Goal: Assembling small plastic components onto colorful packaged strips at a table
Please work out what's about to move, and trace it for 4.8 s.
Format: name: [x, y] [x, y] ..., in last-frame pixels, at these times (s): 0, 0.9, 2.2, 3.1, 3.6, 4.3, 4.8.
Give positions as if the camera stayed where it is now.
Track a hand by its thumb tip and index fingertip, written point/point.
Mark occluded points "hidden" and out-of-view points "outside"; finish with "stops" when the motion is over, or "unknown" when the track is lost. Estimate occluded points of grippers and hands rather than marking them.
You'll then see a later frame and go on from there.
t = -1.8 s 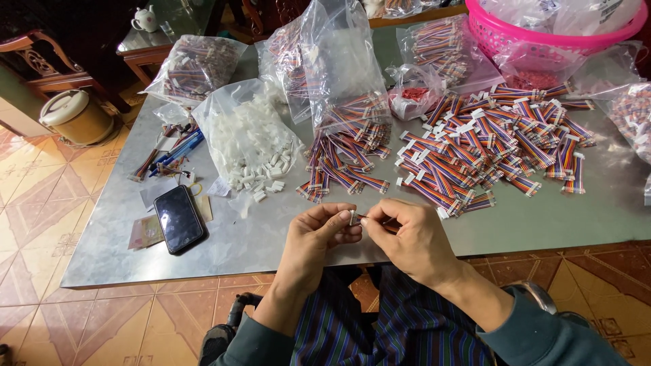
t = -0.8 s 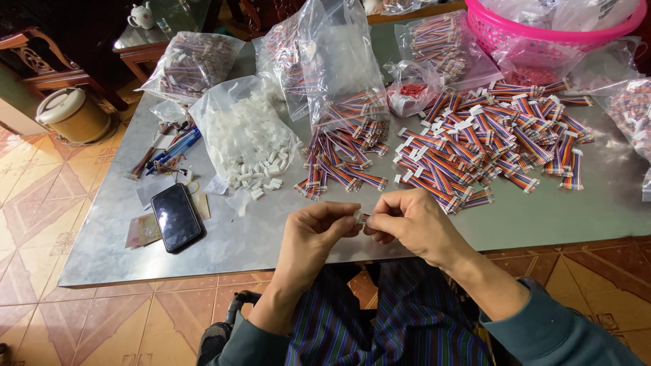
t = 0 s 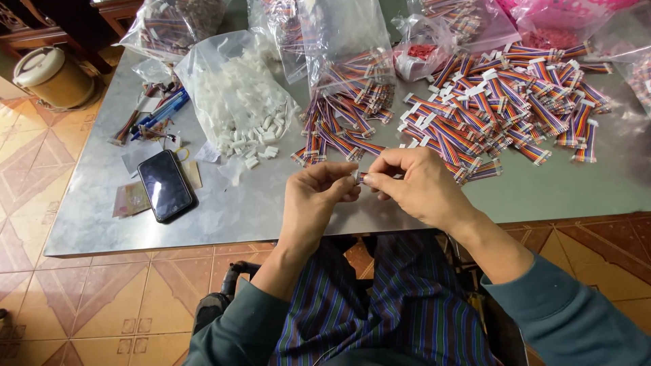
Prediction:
multicolored ribbon cable: [364, 145] [364, 145] [364, 145] [364, 145] [364, 145] [364, 145] [377, 133]
left hand: [352, 180]/[354, 166] [353, 182]/[355, 170] [349, 171]/[355, 178] [347, 170]/[355, 181] [350, 170]/[356, 182] [389, 195]/[362, 162] [387, 195]/[361, 163]
right hand: [369, 181]/[370, 187] [364, 184]/[365, 193] [363, 178]/[361, 187] [355, 186]/[354, 193] [360, 185]/[357, 193] [379, 152]/[376, 136] [379, 151]/[377, 150]

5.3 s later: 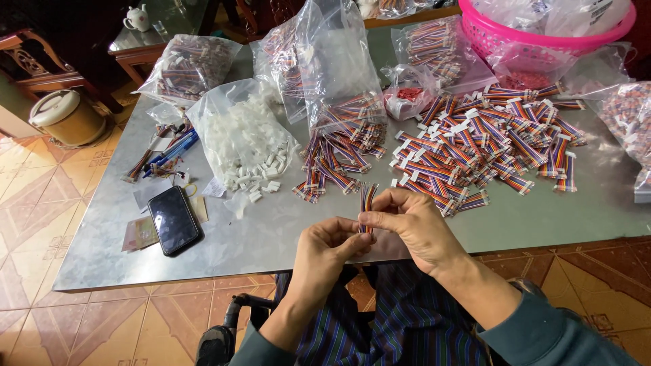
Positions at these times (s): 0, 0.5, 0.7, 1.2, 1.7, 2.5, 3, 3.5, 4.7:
multicolored ribbon cable: [366, 210] [365, 225] [359, 243] [372, 252] [352, 224] [362, 211] [364, 208] [360, 213] [365, 220]
left hand: [369, 236]/[367, 232] [360, 243]/[364, 243] [354, 225]/[354, 222] [359, 223]/[357, 229] [346, 217]/[343, 227] [292, 187]/[286, 185] [346, 209]/[347, 208] [343, 206]/[350, 200] [357, 223]/[357, 208]
right hand: [359, 218]/[368, 214] [356, 224]/[364, 237] [349, 236]/[352, 243] [355, 240]/[369, 249] [349, 224]/[347, 232] [365, 213]/[366, 219] [366, 208]/[366, 215] [362, 214]/[363, 219] [372, 219]/[377, 232]

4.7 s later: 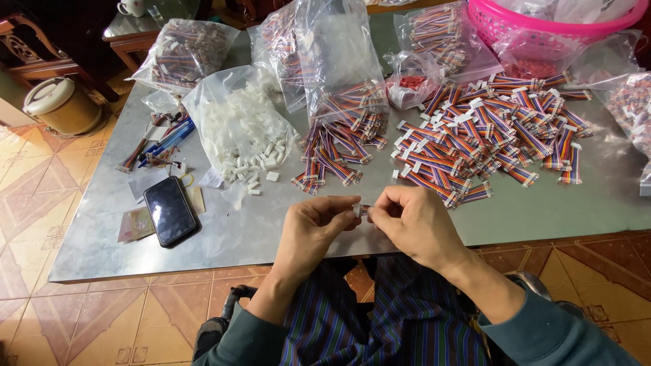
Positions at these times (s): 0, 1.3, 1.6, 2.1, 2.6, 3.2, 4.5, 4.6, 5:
multicolored ribbon cable: [340, 169] [340, 169] [340, 169] [340, 169] [340, 169] [340, 169] [338, 170] [338, 173] [351, 184]
left hand: [357, 215]/[357, 199] [354, 212]/[357, 200] [348, 203]/[353, 198] [350, 203]/[357, 210] [350, 203]/[356, 214] [358, 203]/[359, 214] [333, 184]/[330, 177] [329, 188]/[326, 182] [349, 206]/[334, 185]
right hand: [373, 211]/[378, 224] [363, 216]/[371, 225] [363, 215]/[366, 223] [355, 213]/[351, 222] [357, 218]/[355, 224] [366, 216]/[362, 221] [366, 194]/[367, 193] [364, 201]/[359, 193] [352, 194]/[347, 191]

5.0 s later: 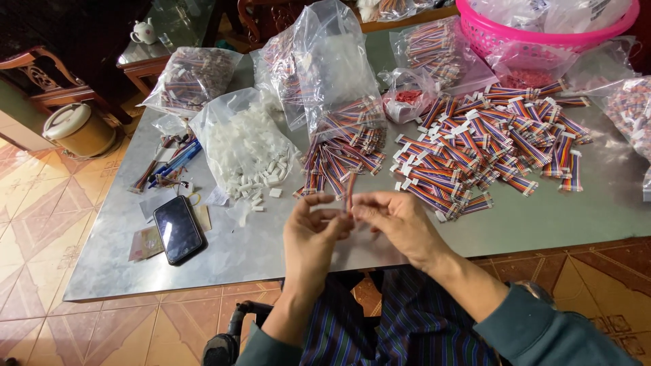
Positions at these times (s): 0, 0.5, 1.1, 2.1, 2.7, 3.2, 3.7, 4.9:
multicolored ribbon cable: [349, 197] [364, 221] [368, 262] [360, 217] [357, 217] [356, 222] [358, 225] [366, 227]
small white plastic connector: hidden hidden hidden hidden [330, 218] [345, 217] [348, 223] [354, 226]
left hand: [348, 218]/[334, 198] [362, 244]/[347, 221] [361, 234]/[359, 236] [266, 211]/[268, 208] [331, 218]/[331, 213] [341, 219]/[346, 208] [346, 222]/[351, 213] [353, 231]/[356, 219]
right hand: [350, 207]/[347, 204] [356, 234]/[357, 234] [349, 246]/[359, 254] [360, 217]/[362, 225] [360, 215]/[362, 225] [358, 224]/[359, 227] [363, 226]/[366, 233] [363, 232]/[369, 242]

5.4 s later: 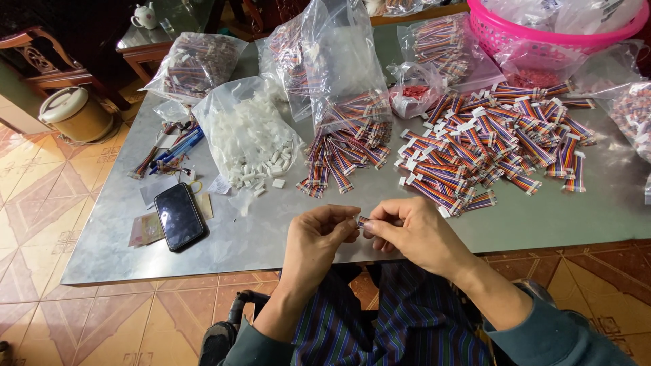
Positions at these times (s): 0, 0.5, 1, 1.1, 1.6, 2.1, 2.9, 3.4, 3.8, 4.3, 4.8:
multicolored ribbon cable: [367, 224] [370, 223] [361, 223] [360, 222] [362, 221] [395, 194] [402, 179] stops
multicolored ribbon cable: [340, 176] [340, 176] [340, 176] [340, 176] [340, 176] [340, 176] [342, 186] [368, 207] [366, 223] [369, 249] [383, 257]
small white plastic connector: [358, 221] [357, 218] [355, 220] [355, 221] [368, 202] [380, 185] [388, 165] stops
left hand: [354, 223]/[357, 211] [354, 221]/[356, 212] [348, 211]/[355, 216] [354, 211]/[359, 218] [351, 213]/[356, 225] [368, 198]/[360, 184] [338, 201]/[320, 189] [362, 224]/[344, 214] [365, 243]/[350, 220] [364, 230]/[364, 229] [373, 228]/[369, 231]
right hand: [365, 226]/[368, 237] [361, 227]/[366, 236] [358, 225]/[356, 231] [359, 223]/[357, 233] [358, 227]/[360, 236] [386, 192]/[385, 197] [367, 203]/[366, 204] [356, 224]/[356, 225] [356, 228]/[362, 234] [354, 238]/[357, 245] [368, 242]/[376, 251]

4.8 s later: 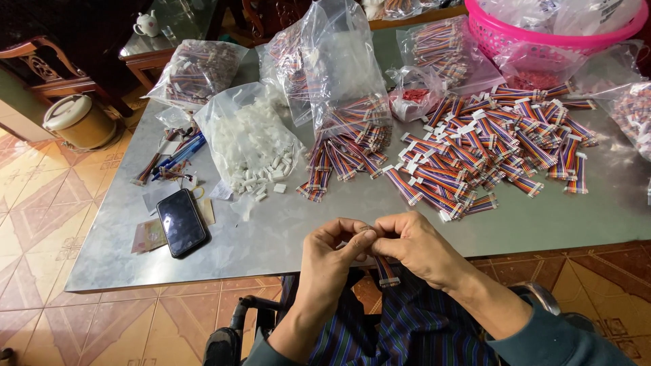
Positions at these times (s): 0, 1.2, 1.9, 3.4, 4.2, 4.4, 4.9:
multicolored ribbon cable: [382, 261] [371, 212] [368, 219] [372, 227] stops
left hand: [373, 233]/[369, 236] [283, 203]/[284, 204] [356, 228]/[349, 213] [358, 226]/[364, 215] stops
right hand: [368, 246]/[376, 255] [370, 216]/[371, 224] [368, 221]/[368, 230] [373, 229]/[375, 244] [368, 226]/[371, 242] [371, 226]/[374, 241] [370, 234]/[379, 242]

